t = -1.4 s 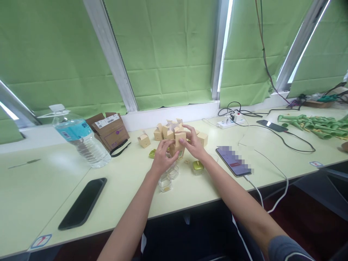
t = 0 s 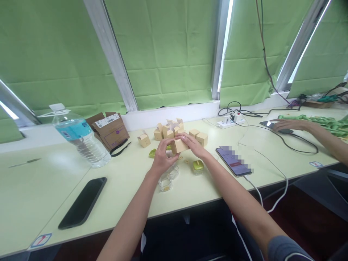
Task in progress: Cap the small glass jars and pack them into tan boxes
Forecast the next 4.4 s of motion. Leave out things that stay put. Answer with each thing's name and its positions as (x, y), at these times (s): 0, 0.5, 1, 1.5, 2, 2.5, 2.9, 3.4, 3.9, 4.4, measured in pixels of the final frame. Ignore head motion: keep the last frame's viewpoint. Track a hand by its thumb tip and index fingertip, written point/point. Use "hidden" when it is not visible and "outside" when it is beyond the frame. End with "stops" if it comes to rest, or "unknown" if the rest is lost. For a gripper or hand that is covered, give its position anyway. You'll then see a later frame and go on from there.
small tan box: (178, 146) (179, 147) (179, 148) (179, 147) (175, 144) (185, 136) (183, 143) (184, 144) (185, 145) (185, 140)
left hand: (178, 152)/(175, 140) (179, 153)/(178, 142) (179, 154)/(178, 143) (179, 153)/(177, 142) (174, 148)/(172, 137) (164, 147)/(167, 141) (166, 147)/(169, 144) (166, 148)/(170, 146) (166, 150)/(170, 149) (165, 148)/(164, 149)
right hand: (181, 137)/(175, 137) (180, 137)/(175, 143) (179, 138)/(175, 144) (180, 137)/(177, 146) (175, 145)/(175, 137) (186, 136)/(190, 125) (183, 142)/(182, 136) (185, 145)/(185, 139) (182, 142)/(179, 142) (180, 154)/(178, 155)

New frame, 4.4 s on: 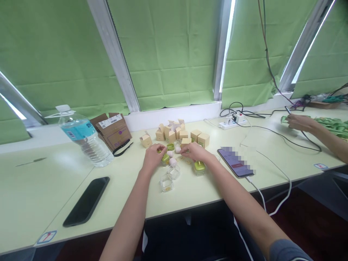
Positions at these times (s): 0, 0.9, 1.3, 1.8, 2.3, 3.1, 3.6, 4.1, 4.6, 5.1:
small tan box: (160, 135) (160, 135) (160, 135) (160, 135) (160, 135) (160, 135) (160, 135) (162, 132) (168, 128) (171, 135)
green jar lid: (165, 158) (167, 151) (169, 151) (170, 152) (170, 151) (173, 150) (171, 146) (179, 141) (183, 136) (184, 138)
small glass jar: hidden (177, 149) (178, 151) (178, 152) (179, 151) (175, 154) (172, 152) (179, 147) (185, 143) (186, 144)
left hand: (166, 148)/(166, 150) (167, 146)/(166, 148) (169, 146)/(167, 148) (170, 146)/(170, 148) (170, 144)/(169, 148) (173, 143)/(173, 147) (163, 137)/(164, 135) (174, 139)/(164, 130) (172, 133)/(164, 126) (174, 144)/(166, 133)
right hand: (182, 155)/(179, 156) (178, 150)/(176, 149) (177, 156)/(173, 153) (175, 159)/(171, 150) (174, 158)/(175, 151) (173, 154)/(178, 152) (175, 151)/(175, 145) (178, 143)/(179, 139) (182, 138)/(184, 134) (184, 139)/(182, 135)

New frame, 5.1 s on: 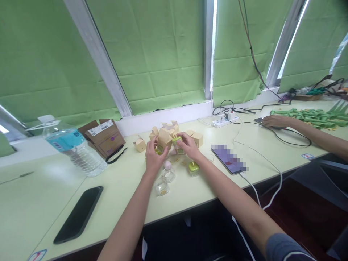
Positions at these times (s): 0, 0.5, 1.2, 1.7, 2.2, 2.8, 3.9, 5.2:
small tan box: (164, 138) (171, 143) (169, 143) (166, 143) (166, 142) (169, 147) (167, 150) (169, 152)
green jar lid: (176, 140) hidden hidden (178, 140) (179, 140) (180, 137) (175, 139) (168, 147)
small glass jar: (179, 146) hidden hidden (182, 144) (183, 145) (183, 139) (172, 144) hidden
left hand: (167, 147)/(158, 136) (168, 151)/(165, 141) (167, 151)/(163, 140) (167, 150)/(161, 142) (166, 150)/(161, 142) (170, 153)/(163, 143) (170, 153)/(164, 142) (173, 156)/(164, 147)
right hand: (177, 141)/(175, 137) (181, 138)/(177, 137) (181, 138)/(177, 137) (181, 136)/(177, 137) (183, 135)/(177, 138) (180, 136)/(183, 133) (175, 145)/(173, 136) (172, 147)/(168, 145)

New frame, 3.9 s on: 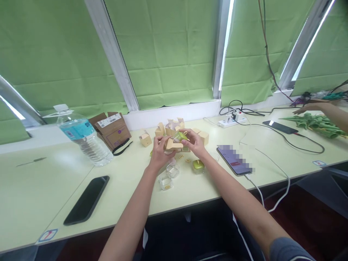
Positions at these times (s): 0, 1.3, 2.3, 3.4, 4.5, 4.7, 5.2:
green jar lid: (182, 136) (174, 143) (175, 142) hidden hidden hidden hidden
left hand: (175, 149)/(171, 137) (178, 152)/(169, 142) (179, 155)/(169, 143) (181, 154)/(173, 143) (175, 147)/(168, 136) stops
right hand: (182, 141)/(179, 132) (178, 143)/(174, 141) (180, 144)/(178, 144) (180, 144)/(177, 144) (182, 139)/(184, 135) stops

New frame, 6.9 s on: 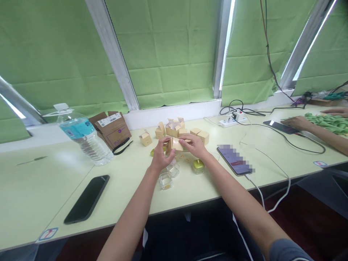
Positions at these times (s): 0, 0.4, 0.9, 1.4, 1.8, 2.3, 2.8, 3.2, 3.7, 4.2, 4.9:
small tan box: (175, 145) (176, 145) (176, 144) (176, 145) (176, 146) (176, 146) (168, 139) (165, 132) (167, 136) stops
left hand: (174, 149)/(170, 139) (175, 149)/(174, 138) (172, 145)/(172, 138) (173, 146)/(173, 138) (174, 146)/(174, 141) (174, 146)/(174, 140) (166, 139)/(164, 134) (164, 133)/(160, 129) (165, 136)/(163, 133) unknown
right hand: (180, 141)/(176, 140) (179, 142)/(174, 139) (175, 152)/(175, 135) (176, 149)/(175, 137) (176, 149)/(176, 139) (175, 149)/(175, 140) (181, 142)/(179, 140) (184, 140)/(181, 139) (184, 140)/(181, 141) (184, 141)/(180, 142) (180, 151)/(178, 154)

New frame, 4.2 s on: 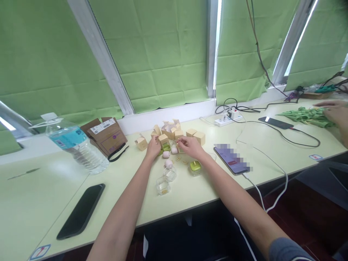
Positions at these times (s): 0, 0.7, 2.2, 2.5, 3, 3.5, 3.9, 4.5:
small glass jar with green lid: (195, 168) (195, 168) (174, 150) (173, 149) (173, 151) stops
right hand: (180, 143)/(176, 144) (176, 154)/(174, 157) (176, 143)/(174, 145) (170, 157)/(168, 144) (171, 157)/(170, 148) (173, 155)/(172, 148) stops

